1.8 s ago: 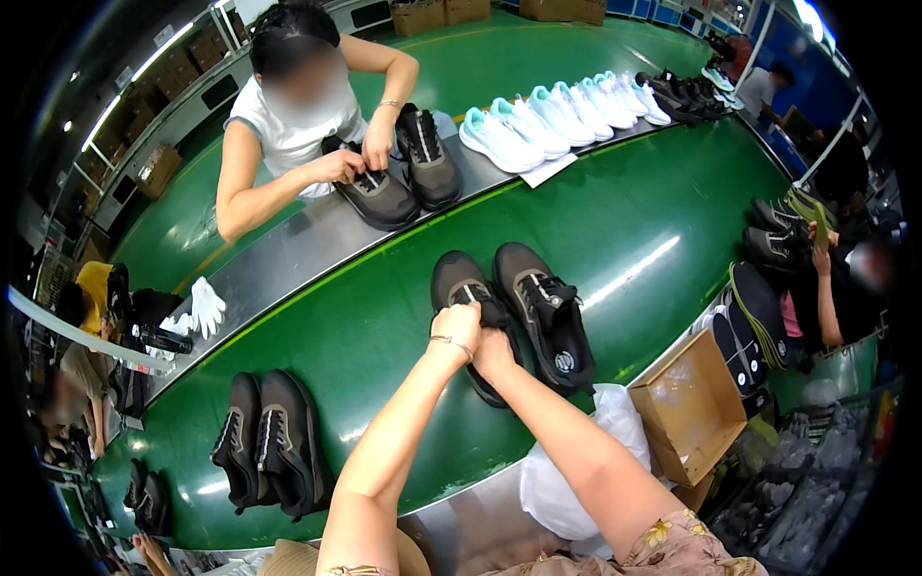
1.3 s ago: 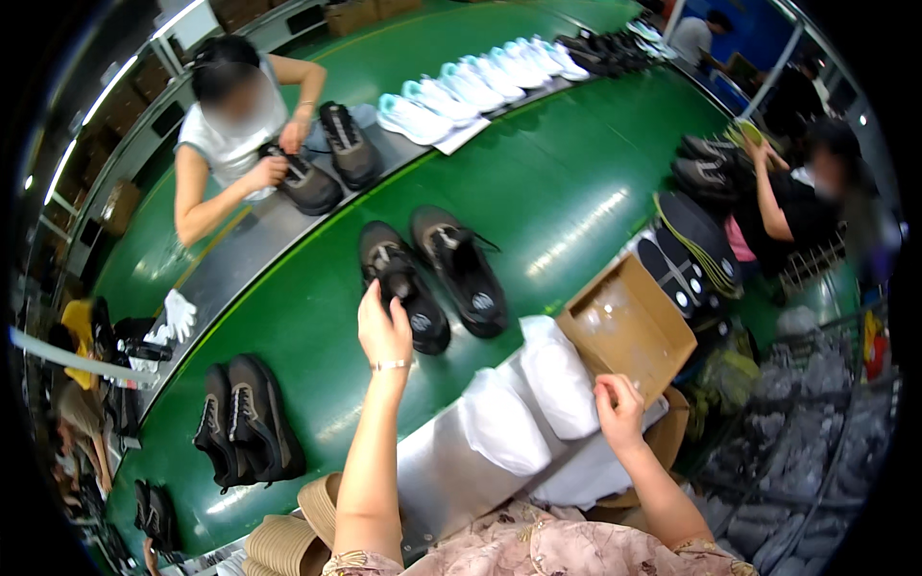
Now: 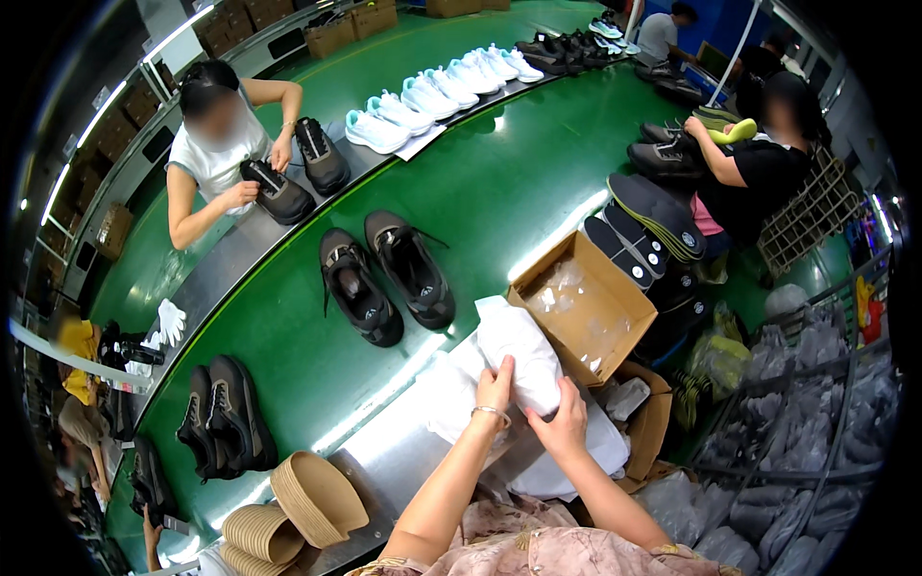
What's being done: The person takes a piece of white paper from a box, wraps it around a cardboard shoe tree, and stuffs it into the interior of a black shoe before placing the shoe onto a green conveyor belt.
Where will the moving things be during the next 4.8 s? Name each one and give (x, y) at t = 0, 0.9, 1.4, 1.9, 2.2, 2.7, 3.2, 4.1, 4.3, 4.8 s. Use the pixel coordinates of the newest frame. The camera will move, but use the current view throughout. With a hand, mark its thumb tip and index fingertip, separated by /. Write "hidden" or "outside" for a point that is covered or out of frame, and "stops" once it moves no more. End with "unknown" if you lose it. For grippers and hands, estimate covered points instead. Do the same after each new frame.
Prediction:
black shoe: (409, 268) (409, 268) (403, 263) (411, 278) (394, 266) (383, 261) (390, 264) (384, 293) stops
paper-wrapped shoe tree: (520, 356) (474, 342) (530, 349) (517, 340) (473, 304) (409, 279) (409, 280) hidden hidden hidden
left hand: (507, 356)/(504, 369) (455, 321)/(456, 327) (432, 272)/(431, 273) (376, 246)/(369, 244) (345, 249)/(334, 222) (389, 264)/(392, 260) (388, 270)/(392, 263) (352, 401)/(326, 381) (305, 530)/(289, 523) (307, 521)/(284, 516)
right hand: (531, 411)/(561, 381) (483, 379)/(514, 354) (544, 387)/(577, 364) (526, 380)/(558, 357) (487, 341)/(515, 314) (418, 291)/(430, 267) (408, 287)/(417, 272) (498, 346)/(493, 343) (466, 349)/(460, 348) (402, 454)/(397, 448)

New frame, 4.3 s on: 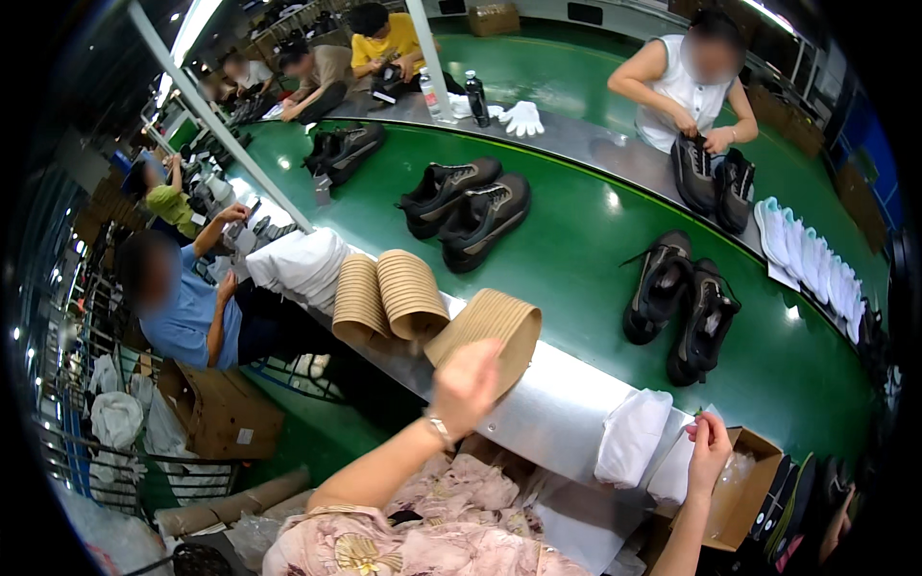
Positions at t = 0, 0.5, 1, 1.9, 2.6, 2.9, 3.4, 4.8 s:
stack of cardboard shoe trees: (493, 338) (491, 345) (559, 380) (535, 376) stops
cardboard shoe tree: hidden hidden hidden (424, 313) (449, 385) (465, 492) (520, 491) (566, 510)
left hand: (492, 364)/(497, 345) (460, 348)/(453, 322) (518, 426)/(525, 396) (442, 300)/(446, 286) (433, 308)/(436, 285) (476, 463)/(495, 464) (528, 471)/(529, 477) (560, 500)/(562, 502)
right hand: (701, 422)/(698, 416) (590, 414)/(592, 406) (575, 407)/(587, 396) (449, 311)/(449, 310) (485, 409)/(482, 400) (510, 492)/(509, 486) (586, 499)/(597, 498) (566, 542)/(585, 534)

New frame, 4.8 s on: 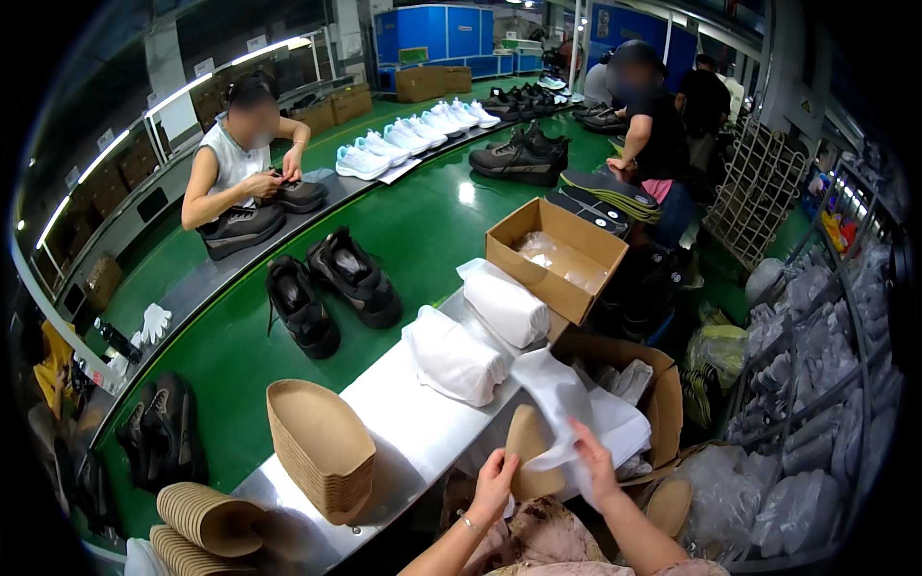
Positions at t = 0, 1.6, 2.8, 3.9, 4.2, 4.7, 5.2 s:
cardboard shoe tree: (532, 452) (508, 466) (592, 462) stops
sheet of white paper: (559, 410) (524, 493) (579, 476) stops
left hand: (516, 458)/(520, 456) (496, 473)/(502, 464) (565, 251)/(538, 205) (564, 244)/(531, 207) (562, 249)/(527, 211) stops
right hand: (572, 453)/(566, 430) (517, 497)/(531, 425) (580, 491)/(626, 423) (575, 494)/(618, 433) unknown

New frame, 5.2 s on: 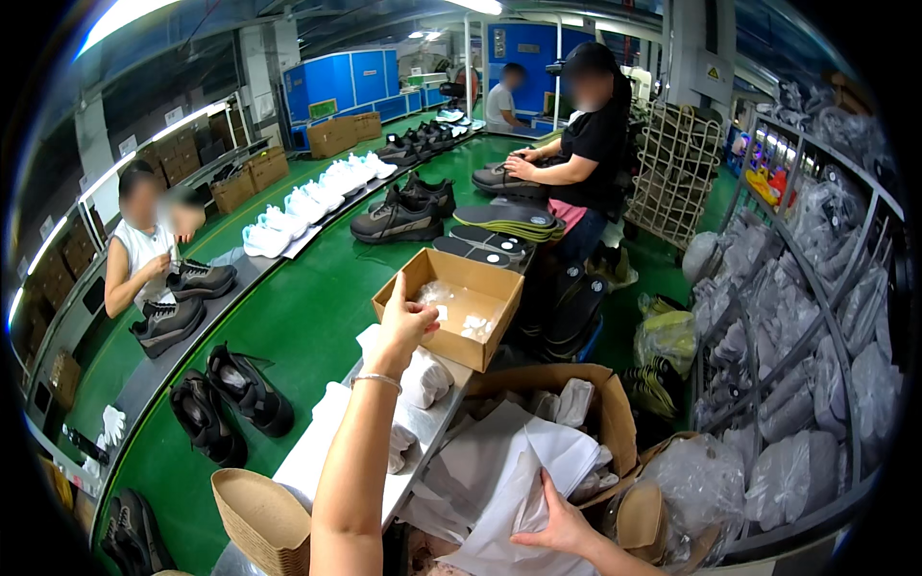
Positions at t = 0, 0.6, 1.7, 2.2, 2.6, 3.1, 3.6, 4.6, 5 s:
cardboard shoe tree: (524, 501) (521, 503) (516, 510) (519, 485) (444, 512) (417, 540) (404, 564) outside outside
sheet of white paper: (510, 516) (507, 517) (505, 525) (514, 493) (444, 512) (422, 546) (408, 567) outside outside
left hand: (438, 312)/(400, 277) (439, 319)/(401, 284) (460, 364)/(427, 323) (504, 530)/(482, 504) (448, 548)/(386, 530) (398, 545)/(403, 531) outside/(367, 540) outside/(337, 558) outside/(326, 570)
right hand: (514, 541)/(550, 470) (513, 541)/(548, 471) (509, 549)/(547, 474) (509, 507)/(557, 428) (454, 529)/(474, 457) (432, 560)/(434, 493) (448, 531)/(417, 529) outside/(407, 569) outside

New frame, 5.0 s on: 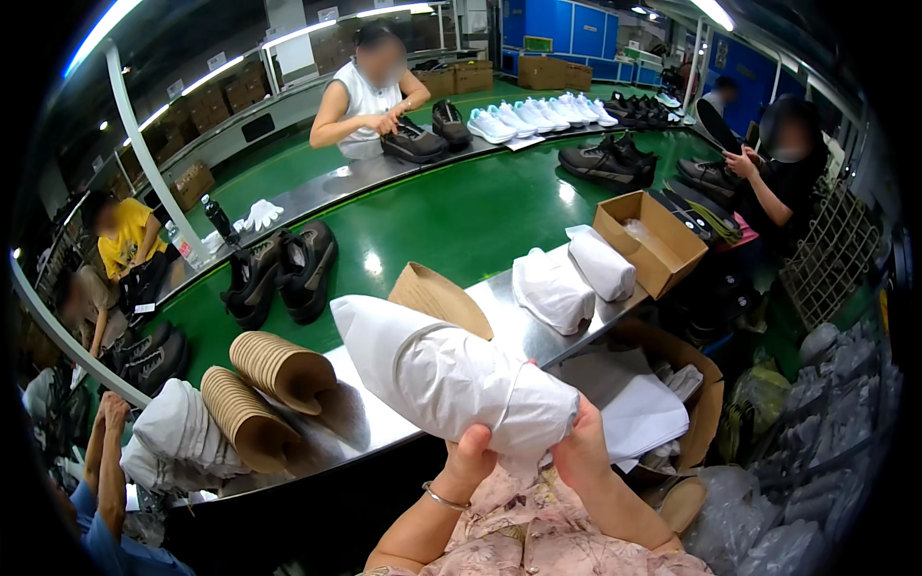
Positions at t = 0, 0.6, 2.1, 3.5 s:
cardboard shoe tree: (461, 380) (396, 394) (366, 389) hidden
sheet of white paper: (458, 380) (393, 394) (366, 389) hidden
paper-wrapped shoe tree: (601, 262) (601, 262) (601, 262) (611, 237)
left hand: (477, 430)/(503, 367) (399, 449)/(437, 382) (358, 414)/(341, 396) (605, 202)/(569, 201)
right hand: (541, 415)/(543, 401) (491, 425)/(444, 417) (378, 424)/(397, 387) (619, 281)/(651, 267)

